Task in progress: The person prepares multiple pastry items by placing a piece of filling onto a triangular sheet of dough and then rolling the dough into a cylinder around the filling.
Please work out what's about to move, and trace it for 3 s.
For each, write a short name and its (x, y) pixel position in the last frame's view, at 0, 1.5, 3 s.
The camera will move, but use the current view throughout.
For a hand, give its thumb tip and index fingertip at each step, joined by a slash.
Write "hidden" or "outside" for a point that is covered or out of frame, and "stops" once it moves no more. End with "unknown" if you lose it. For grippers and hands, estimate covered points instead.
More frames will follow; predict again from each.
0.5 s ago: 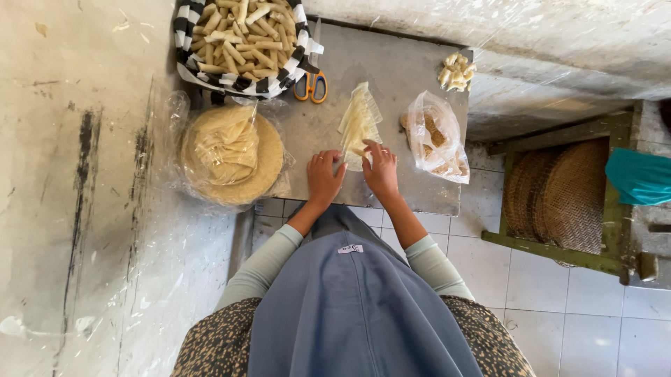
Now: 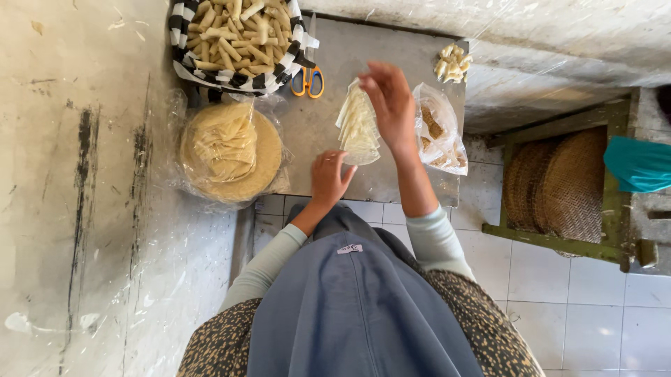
triangular dough sheet: (361, 153) (365, 190) (366, 200)
left hand: (354, 167)/(346, 153) (356, 197)/(356, 190) (355, 197)/(353, 185)
right hand: (370, 85)/(374, 69) (449, 192)/(462, 178) (451, 192)/(444, 187)

